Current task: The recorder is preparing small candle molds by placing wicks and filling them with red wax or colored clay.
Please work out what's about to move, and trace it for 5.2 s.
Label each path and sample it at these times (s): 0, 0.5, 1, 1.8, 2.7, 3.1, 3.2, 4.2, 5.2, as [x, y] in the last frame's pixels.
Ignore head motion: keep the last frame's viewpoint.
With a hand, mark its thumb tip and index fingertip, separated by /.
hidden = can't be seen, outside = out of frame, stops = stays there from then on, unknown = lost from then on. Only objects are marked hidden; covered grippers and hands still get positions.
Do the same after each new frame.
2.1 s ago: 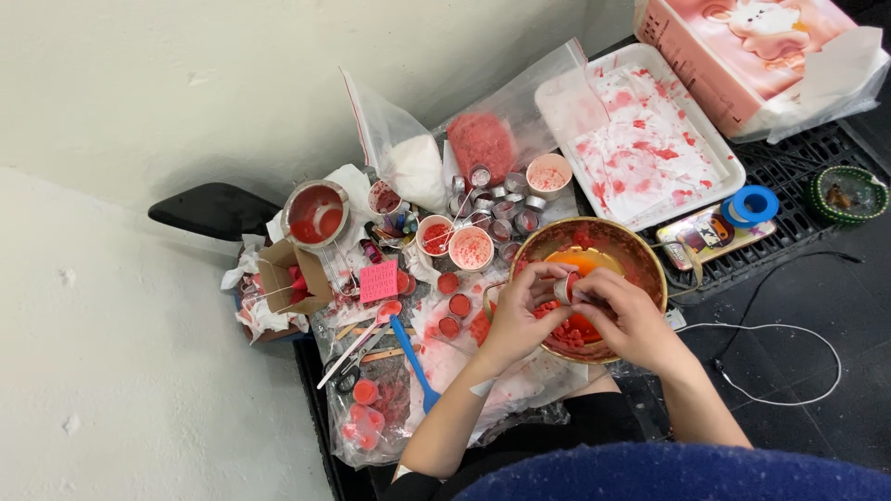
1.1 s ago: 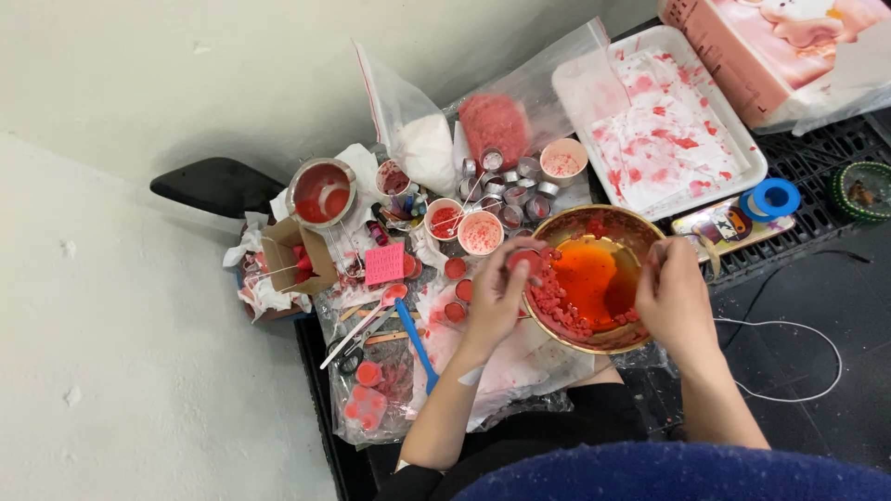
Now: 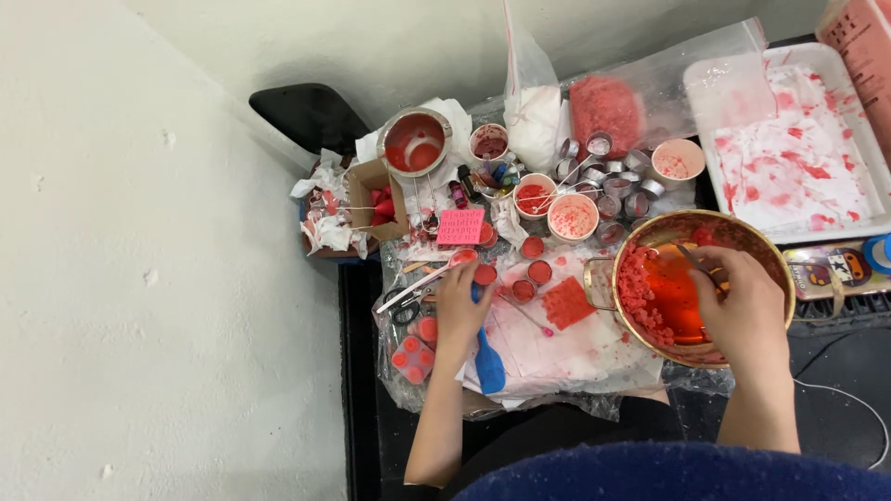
tealight tin of red wax: [484, 274] [499, 257] stops
tealight tin of red wax: [523, 289] [532, 288] [534, 275] [538, 254] stops
tealight tin of red wax: [539, 273] [544, 270] [540, 264] [535, 237] stops
red square silicone mold: [567, 303] [567, 303] [567, 303] [571, 293] [423, 253] [387, 267] [394, 272] [411, 252] [422, 266]
thin metal tweezers: [693, 263] [683, 264] [691, 278] [684, 275] [657, 306] [577, 337] [531, 320] [520, 271] hidden
blue silicone spatula: [483, 345] [483, 345] [483, 345] [483, 345] [483, 345] [483, 345] [483, 345] [483, 345] [478, 287]
left hand: [494, 285]/[476, 260] [542, 300]/[541, 268] [542, 279]/[548, 251] [567, 302]/[557, 269] [408, 251]/[405, 246] [372, 268]/[371, 261] [374, 273]/[368, 265] [409, 259]/[394, 251] [488, 297]/[471, 267]
right hand: [695, 272]/[700, 251] [689, 278]/[690, 253] [696, 293]/[692, 266] [702, 293]/[701, 270] [669, 320]/[671, 304] [585, 345]/[573, 329] [548, 332]/[533, 316] [525, 308]/[529, 302] [488, 297]/[485, 271]

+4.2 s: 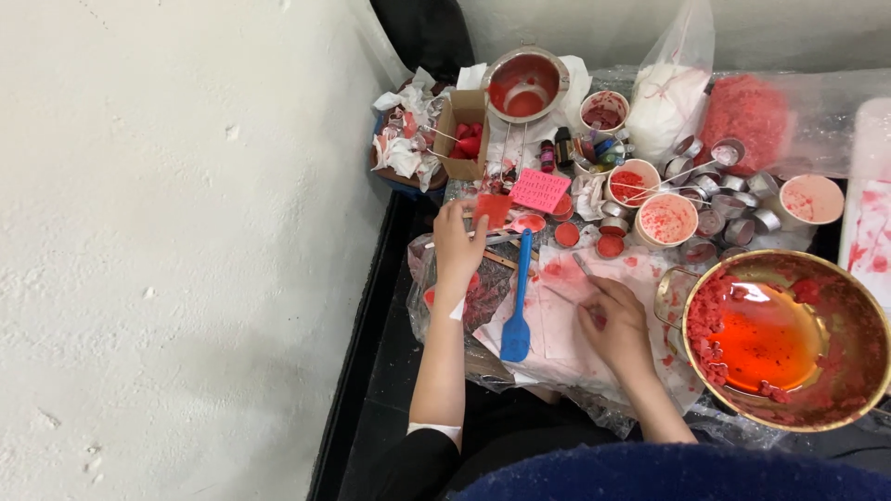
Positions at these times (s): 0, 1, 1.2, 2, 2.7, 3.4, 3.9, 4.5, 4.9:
red square silicone mold: [490, 212] [495, 234] stops
thin metal tweezers: [586, 271] hidden hidden hidden [610, 305] stops
blue silicone spatula: [521, 296] [550, 269] [549, 275] outside outside [815, 297] outside [868, 484] [845, 470]
gold metal pot: [787, 340] [787, 340] [787, 340] [813, 369] [808, 381] [799, 380] [795, 387] [810, 394] [810, 401]
left hand: [485, 217]/[474, 204] [555, 284]/[552, 248] [543, 274]/[529, 244] [684, 347]/[701, 316] [686, 364]/[663, 338] [681, 367]/[659, 336] [670, 394]/[663, 358] [682, 410]/[673, 375] [679, 412]/[677, 373]
right hand: [581, 309]/[588, 305] [553, 284]/[558, 258] [552, 254]/[555, 247] outside outside [845, 284]/[840, 276] outside [885, 480]/outside [865, 463]/[866, 477]

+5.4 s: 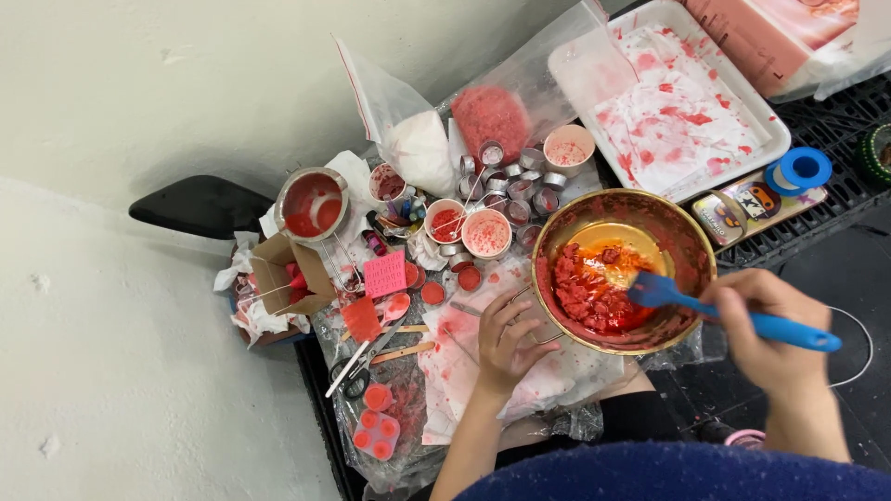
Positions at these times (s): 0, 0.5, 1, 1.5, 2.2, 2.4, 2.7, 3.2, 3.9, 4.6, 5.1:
blue silicone spatula: [724, 313] [670, 348] [678, 306] [688, 338] [649, 342] [642, 320] [656, 267] [626, 206] [650, 208] [690, 289] [735, 277]
left hand: [562, 344]/[533, 322] [568, 345]/[535, 334] [569, 347]/[539, 337] [570, 348]/[542, 336] [576, 348]/[550, 338] [570, 345]/[545, 331] [558, 334]/[533, 309] [559, 335]/[526, 321] [564, 334]/[531, 318] [563, 329]/[532, 309] [560, 329]/[522, 290]
right hand: [720, 290]/[723, 302] [672, 321]/[660, 340] [684, 281]/[666, 296] [683, 323]/[682, 333] [647, 339]/[642, 338] [638, 304]/[633, 315] [650, 272]/[658, 261] [624, 202]/[630, 204] [638, 205]/[644, 206] [697, 283]/[686, 290] [736, 267]/[717, 285]

